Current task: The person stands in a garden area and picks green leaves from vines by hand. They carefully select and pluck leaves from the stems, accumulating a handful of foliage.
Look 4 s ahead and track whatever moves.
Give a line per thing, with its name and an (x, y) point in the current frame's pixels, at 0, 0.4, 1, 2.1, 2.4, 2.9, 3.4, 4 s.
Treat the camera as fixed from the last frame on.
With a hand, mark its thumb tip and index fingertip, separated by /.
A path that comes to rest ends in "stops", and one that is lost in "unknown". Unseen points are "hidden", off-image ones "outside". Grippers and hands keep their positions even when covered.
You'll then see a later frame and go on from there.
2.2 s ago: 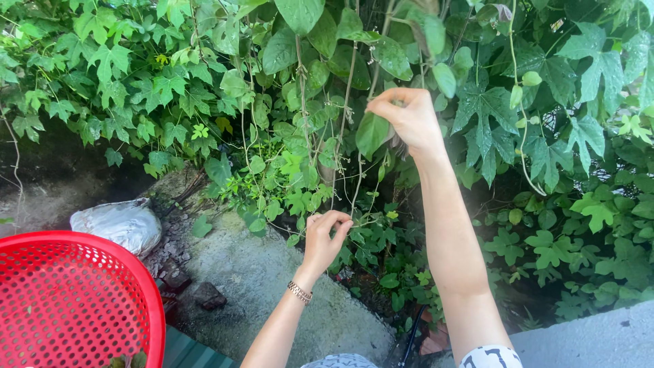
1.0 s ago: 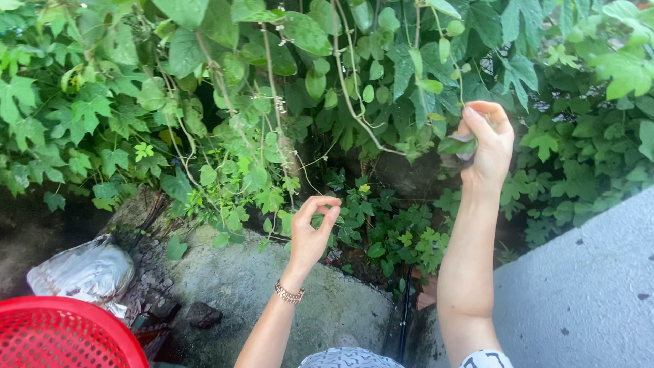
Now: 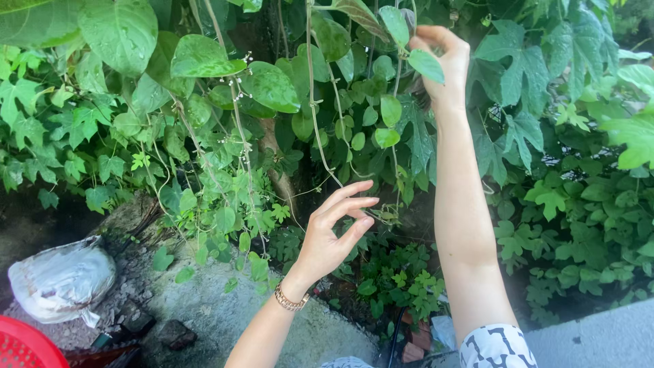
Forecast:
handful of picked green leaves: (421, 92) (428, 101) (419, 133) (383, 146) (398, 153) (408, 166) (404, 173) (376, 216)
thin vine sprig: (390, 123) (390, 123) (389, 123) (391, 118) (396, 125) (393, 149) (390, 151) (379, 186)
left hand: (370, 223)/(374, 203) (368, 218)/(370, 204) (370, 222)/(375, 210) (375, 71)/(381, 55) (392, 88)/(398, 90) (391, 105)/(407, 117) (384, 111)/(394, 110) (393, 116)/(396, 121)
right hand: (412, 41)/(416, 29) (429, 51)/(422, 51) (425, 81)/(401, 79) (397, 95)/(384, 94) (392, 120)/(383, 123) (399, 148)/(391, 147) (404, 140)/(400, 131) (364, 203)/(371, 209)

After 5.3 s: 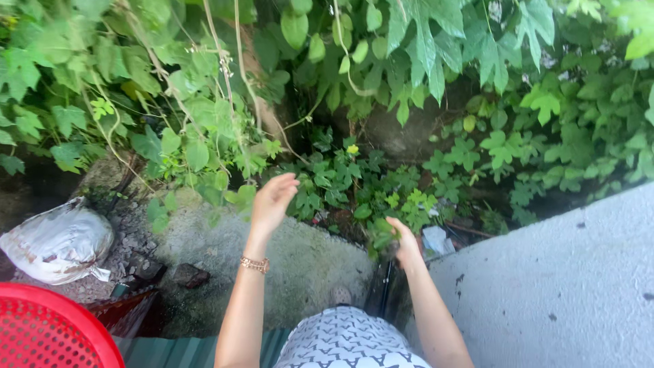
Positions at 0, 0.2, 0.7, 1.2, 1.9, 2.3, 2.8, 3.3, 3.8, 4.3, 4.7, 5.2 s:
handful of picked green leaves: (383, 239) (374, 229) (370, 238) (369, 247) (364, 243) (369, 243) (358, 236) (369, 234) (382, 238) (416, 240) (456, 245) (478, 246)
thin vine sprig: (374, 238) (351, 217) (354, 225) (352, 224) (351, 213) (356, 219) (341, 223) (341, 217) (379, 211) (418, 220) (460, 222) (480, 226)
left hand: (293, 189)/(292, 174) (335, 209)/(341, 205) (359, 236)/(354, 211) (349, 226)/(344, 221) (342, 211)/(341, 212) (354, 220)/(356, 210) (340, 218)/(339, 219) (317, 203)/(323, 211) (352, 206)/(358, 211) (403, 223)/(404, 220) (444, 223)/(446, 218) (465, 228)/(463, 229)
right hand: (389, 218)/(383, 223) (379, 210)/(374, 205) (364, 216)/(367, 221) (360, 226)/(359, 226) (360, 225)/(356, 225) (361, 220)/(356, 222) (345, 220)/(343, 227) (354, 221)/(352, 220) (371, 223)/(371, 208) (412, 227)/(415, 228) (453, 229)/(450, 224) (478, 233)/(478, 233)

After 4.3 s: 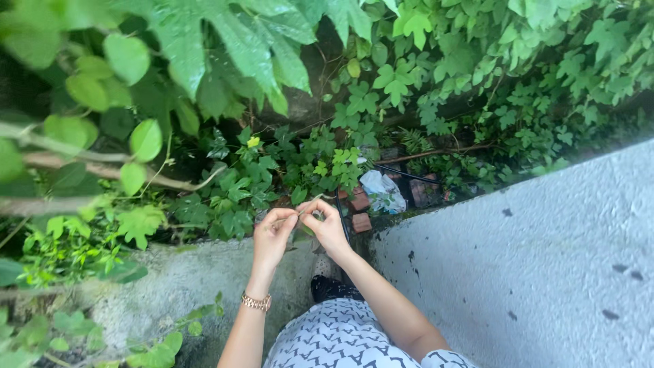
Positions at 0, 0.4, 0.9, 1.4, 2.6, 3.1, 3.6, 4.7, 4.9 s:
handful of picked green leaves: (312, 227) (346, 214) (364, 205) (348, 194) (401, 166) (394, 176) (378, 185) (391, 196) (364, 197)
thin vine sprig: (307, 208) (341, 193) (359, 187) (364, 143) (403, 136) (399, 150) (374, 168) (372, 162) (364, 159)
left hand: (295, 217)/(295, 214) (328, 200)/(328, 195) (349, 194)/(348, 196) (345, 141)/(348, 143) (391, 143)/(394, 144) (387, 162)/(391, 160) (372, 171)/(375, 164) (358, 156)/(366, 151) (358, 152)/(366, 147)
right hand: (303, 217)/(307, 216) (338, 202)/(334, 198) (359, 194)/(360, 194) (340, 179)/(339, 178) (395, 156)/(399, 147) (386, 170)/(395, 165) (375, 181)/(380, 171) (382, 182)/(384, 180) (356, 186)/(362, 190)

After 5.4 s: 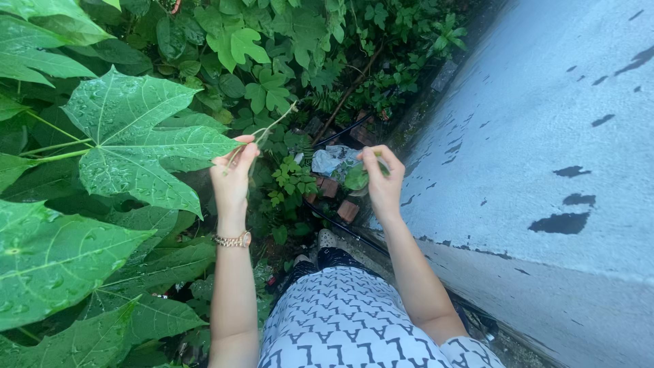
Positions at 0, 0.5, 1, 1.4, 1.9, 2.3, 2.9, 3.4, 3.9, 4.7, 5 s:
handful of picked green leaves: (359, 178) (362, 171) (338, 176) (357, 175) (374, 149) (406, 132) (440, 80) (402, 44) outside hidden hidden
thin vine sprig: (261, 138) (300, 126) (322, 117) (358, 119) (354, 90) hidden hidden hidden hidden hidden hidden
left hand: (254, 149)/(252, 139) (291, 140)/(291, 131) (310, 127)/(315, 117) (347, 126)/(351, 118) (344, 99)/(346, 94) (306, 66)/(300, 59) (323, 45)/(315, 35) (334, 41)/(332, 30) (323, 28)/(324, 24) (321, 12)/(318, 7) (321, 9)/(315, 3)
right hand: (366, 152)/(360, 160) (372, 143)/(365, 148) (323, 174)/(327, 168) (349, 168)/(351, 164) (376, 132)/(377, 131) (409, 112)/(408, 116) (440, 59)/(443, 61) (397, 25)/(395, 23) outside (324, 10)/(321, 13) (307, 8)/(305, 9)

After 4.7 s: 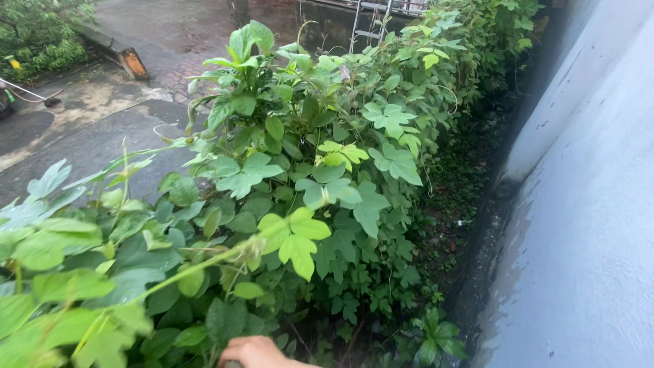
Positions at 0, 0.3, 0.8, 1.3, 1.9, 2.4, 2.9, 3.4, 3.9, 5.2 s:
handful of picked green leaves: hidden hidden (249, 342) (264, 330) (221, 326) (197, 358) (204, 317) (209, 326) (197, 336) (236, 360)
left hand: (240, 331)/(238, 322) (240, 328)/(233, 318) (211, 356)/(198, 346) outside outside outside (200, 367)/(187, 355) (212, 365)/(207, 355) (209, 366)/(210, 360) (204, 367)/(199, 353)
right hand: outside (203, 361)/(202, 358) (234, 323)/(232, 324) (242, 325)/(242, 319) (196, 339)/(184, 339) (202, 357)/(195, 357) (181, 346)/(190, 338) (198, 337)/(194, 337) (186, 342)/(183, 338) outside/(213, 362)

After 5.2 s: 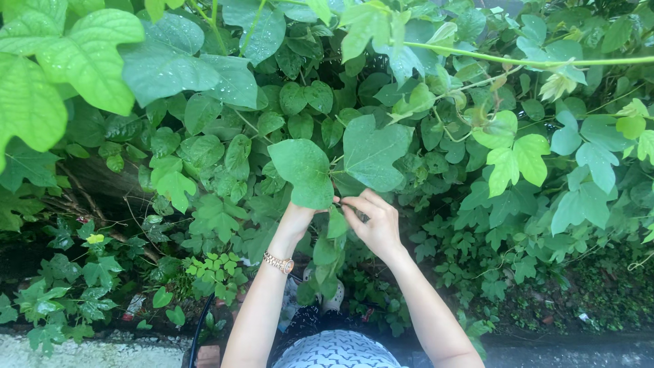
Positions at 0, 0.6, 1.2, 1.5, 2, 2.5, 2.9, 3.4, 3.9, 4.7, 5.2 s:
handful of picked green leaves: (360, 215) (390, 220) (391, 206) (363, 212) (383, 219) (354, 211) (365, 204) (382, 241) (363, 213) (364, 221) (361, 224)
leafy vine strand with oval leaves: (332, 233) (345, 233) (341, 235) (342, 235) (339, 237) (334, 238) (349, 248) (354, 242) (351, 240) (339, 238) (342, 237)
left hand: (328, 195)/(330, 183) (334, 202)/(327, 199) (333, 197)/(322, 192) (335, 196)/(322, 193) (323, 192)/(318, 189) (321, 193)/(322, 185) (337, 220)/(340, 212) (349, 216)/(345, 193) (344, 218)/(342, 193) (338, 217)/(336, 191) (339, 218)/(336, 192)
right hand: (345, 208)/(345, 200) (376, 204)/(376, 200) (377, 188)/(379, 187) (348, 209)/(350, 202) (361, 208)/(378, 210) (336, 211)/(336, 205) (360, 184)/(359, 181) (368, 241)/(366, 232) (357, 209)/(356, 202) (346, 224)/(345, 209) (351, 229)/(357, 225)

